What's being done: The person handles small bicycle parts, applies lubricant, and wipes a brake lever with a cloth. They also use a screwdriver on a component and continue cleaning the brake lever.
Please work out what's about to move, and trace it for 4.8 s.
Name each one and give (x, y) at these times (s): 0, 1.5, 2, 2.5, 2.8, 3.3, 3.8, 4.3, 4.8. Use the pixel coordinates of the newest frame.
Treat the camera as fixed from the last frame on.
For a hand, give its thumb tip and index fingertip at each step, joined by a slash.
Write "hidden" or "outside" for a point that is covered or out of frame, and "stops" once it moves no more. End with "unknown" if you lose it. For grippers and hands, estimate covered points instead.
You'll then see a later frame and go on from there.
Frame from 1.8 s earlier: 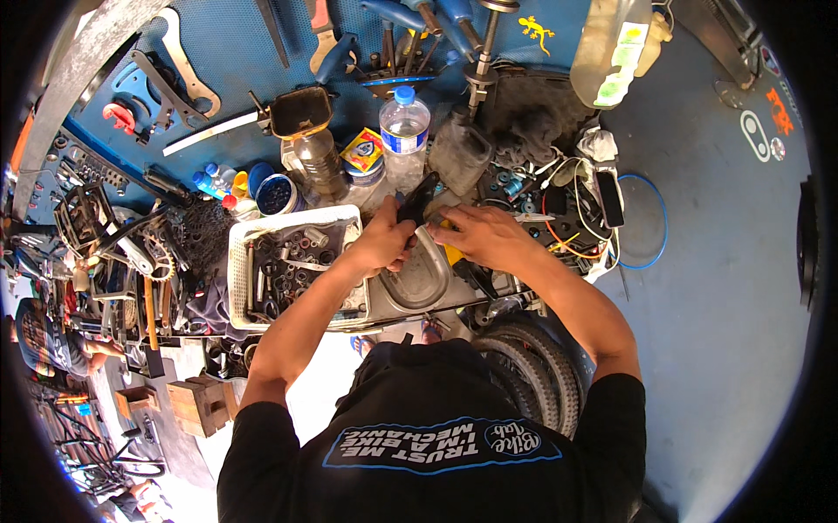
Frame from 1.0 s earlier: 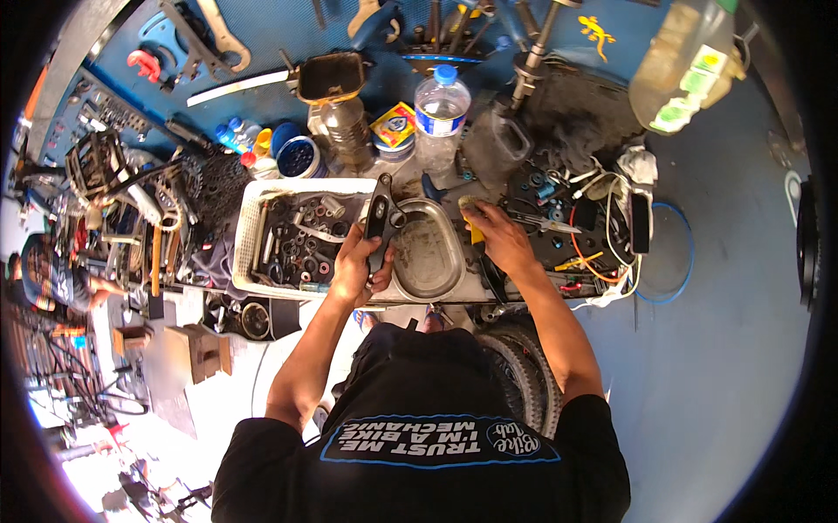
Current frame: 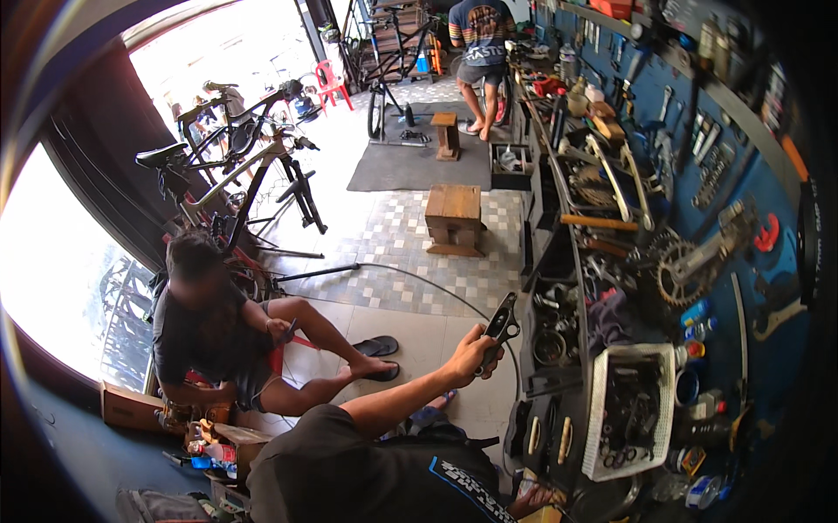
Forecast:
black bicycle lever/linkage part: (499, 327) (473, 298) (485, 302) (475, 305) (467, 306) (467, 302) (464, 298) (469, 302) (471, 304)
left hand: (495, 340)/(493, 338) (466, 304)/(466, 299) (476, 306)/(477, 301) (465, 310)/(466, 312) (459, 303)/(454, 308) (459, 298)/(455, 301) (464, 284)/(469, 303) (471, 282)/(473, 304) (474, 287)/(475, 307)
right hand: (544, 479)/(558, 482) (469, 321)/(475, 332) (484, 316)/(489, 326) (478, 316)/(483, 323) (480, 322)/(487, 329) (480, 314)/(489, 323) stops

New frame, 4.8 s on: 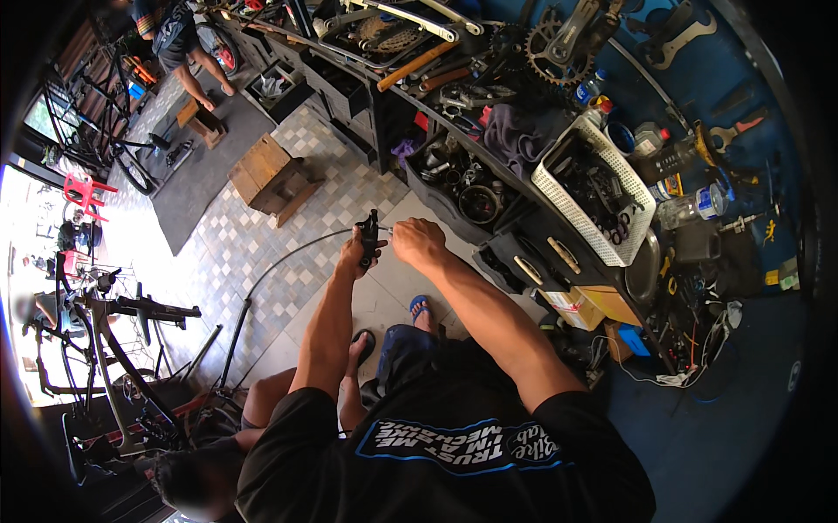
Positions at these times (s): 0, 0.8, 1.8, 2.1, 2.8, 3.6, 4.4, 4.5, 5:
black bicycle lever/linkage part: (369, 235) (358, 236) (375, 235) (559, 226) (680, 292) (639, 302) (519, 281) (472, 275) (402, 254)
metal air blow gun with hose: (392, 231) (385, 241) (502, 318) (538, 367) (564, 370) (561, 370) (540, 331) (523, 321) (420, 260)
left hand: (356, 221)/(375, 234) (354, 231)/(361, 230) (380, 244)/(378, 232) (551, 245)/(555, 231) (672, 299)/(669, 287) (635, 293)/(648, 300) (513, 304)/(500, 285) (470, 298)/(455, 286) (404, 269)/(395, 269)
right hand: (391, 240)/(403, 242) (385, 251)/(401, 251) (492, 322)/(500, 324) (539, 360)/(540, 364) (568, 369)/(558, 374) (565, 366)/(557, 370) (540, 337)/(541, 340) (523, 325)/(527, 327) (422, 267)/(430, 270)

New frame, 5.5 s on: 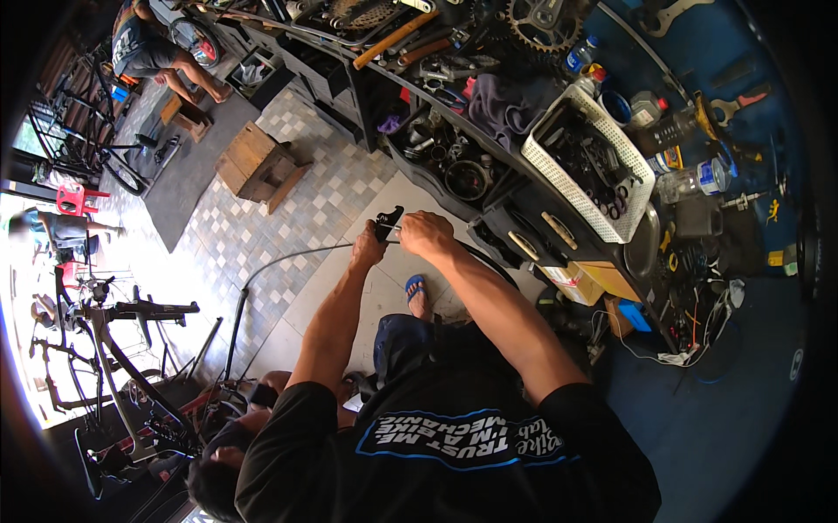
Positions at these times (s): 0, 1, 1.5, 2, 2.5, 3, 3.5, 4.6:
black bicycle lever/linkage part: (386, 224) (345, 202) (358, 218) (359, 223) (374, 217) (442, 221) (494, 210) hidden
metal air blow gun with hose: (395, 234) (389, 240) (381, 222) (379, 233) (524, 295) (640, 323) hidden hidden
purple-gray cloth: (501, 109) (501, 109) (501, 109) (501, 109) (501, 109) (501, 109) (501, 109) (352, 250)
left hand: (386, 244)/(374, 227) (355, 201)/(346, 196) (364, 222)/(359, 214) (364, 231)/(362, 224) (370, 225)/(380, 213) (442, 225)/(450, 216) (497, 218)/(499, 207) (376, 237)/(354, 213)
right hand: (403, 234)/(411, 235) (389, 245)/(403, 247) (383, 225)/(397, 227) (382, 237)/(395, 238) (518, 306)/(525, 290) (632, 314)/(631, 317) (571, 317)/(574, 320) (351, 241)/(346, 215)

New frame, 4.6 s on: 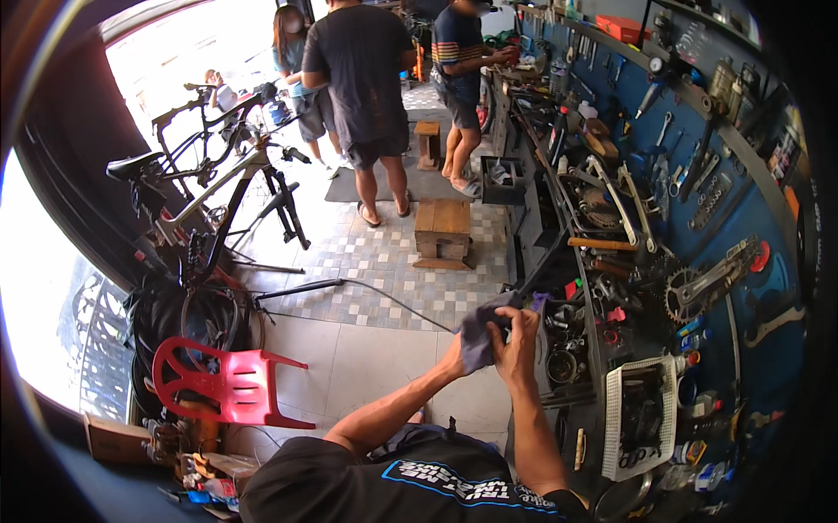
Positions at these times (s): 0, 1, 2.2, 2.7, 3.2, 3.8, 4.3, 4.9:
black bicycle lever/linkage part: hidden hidden (479, 279) (484, 275) (488, 271) (483, 277) (481, 283) (487, 312)
purple-gray cloth: (484, 329) (502, 308) (451, 326) (481, 331) (473, 316) (486, 332) (491, 336) (511, 351)
left hand: (496, 338)/(498, 316) (495, 331)/(496, 311) (456, 345)/(468, 314) (480, 350)/(489, 317) (472, 333)/(481, 307) (479, 307)/(471, 289) (483, 266)/(499, 283) (486, 262)/(494, 270)
right hand: (491, 324)/(504, 309) (526, 290)/(505, 284) (473, 309)/(472, 292) (510, 287)/(500, 290) (495, 289)/(495, 278) (461, 305)/(469, 304) (470, 320)/(471, 306) (483, 326)/(504, 286)

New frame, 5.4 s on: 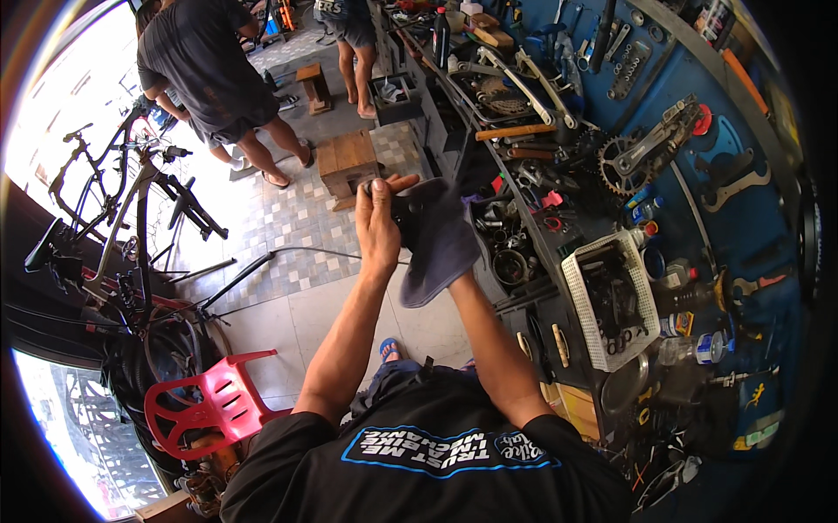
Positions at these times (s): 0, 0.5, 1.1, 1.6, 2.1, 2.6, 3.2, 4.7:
black bicycle lever/linkage part: (399, 216) (411, 207) (418, 213) (414, 226) (429, 234) (418, 248) (424, 259) hidden
purple-gray cloth: (437, 245) (451, 244) (448, 276) (459, 264) (458, 240) (452, 239) (458, 235) (468, 228)
left hand: (374, 179)/(394, 187) (379, 178)/(391, 181) (388, 164)/(428, 170) (374, 191)/(426, 193) (408, 204)/(440, 209) (402, 196)/(421, 211) (411, 207)/(422, 219) (433, 215)/(430, 203)
right hand: (414, 215)/(432, 207) (432, 212)/(440, 200) (426, 247)/(429, 227) (435, 240)/(436, 227) (434, 207)/(450, 186) (420, 229)/(427, 221) (436, 215)/(438, 212) (430, 226)/(435, 194)

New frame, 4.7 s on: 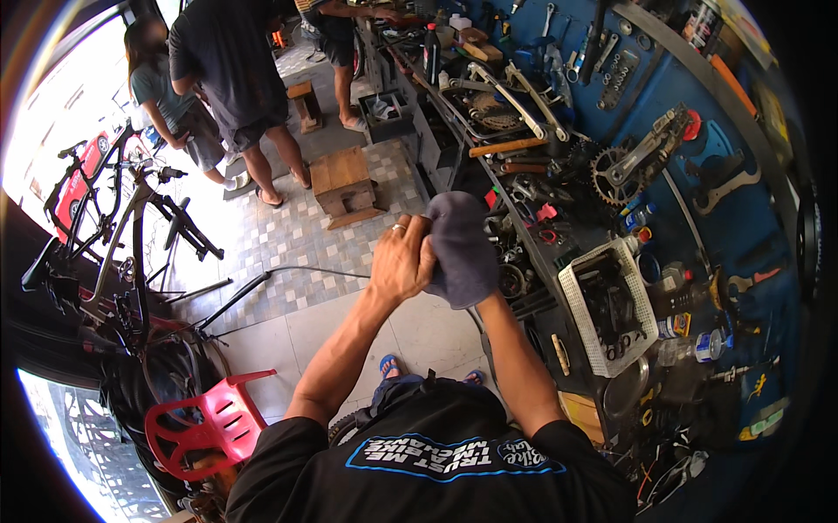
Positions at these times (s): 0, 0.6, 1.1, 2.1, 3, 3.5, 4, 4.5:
black bicycle lever/linkage part: hidden (411, 279) (460, 287) (542, 224) hidden hidden hidden hidden
purple-gray cloth: (461, 248) (457, 281) (519, 325) (548, 401) (588, 407) (518, 355) (524, 279) (473, 281)
left hand: (426, 237)/(422, 226) (397, 286)/(391, 280) (461, 306)/(446, 308) (534, 241)/(539, 216) (575, 284)/(575, 267) (492, 320)/(531, 326) (478, 293)/(524, 296) (504, 292)/(507, 275)
right hand: (423, 248)/(426, 217) (436, 265)/(438, 255) (505, 310)/(513, 290) (540, 388)/(546, 386) (580, 393)/(580, 393) (505, 356)/(503, 337) (521, 262)/(516, 254) (480, 279)/(478, 266)

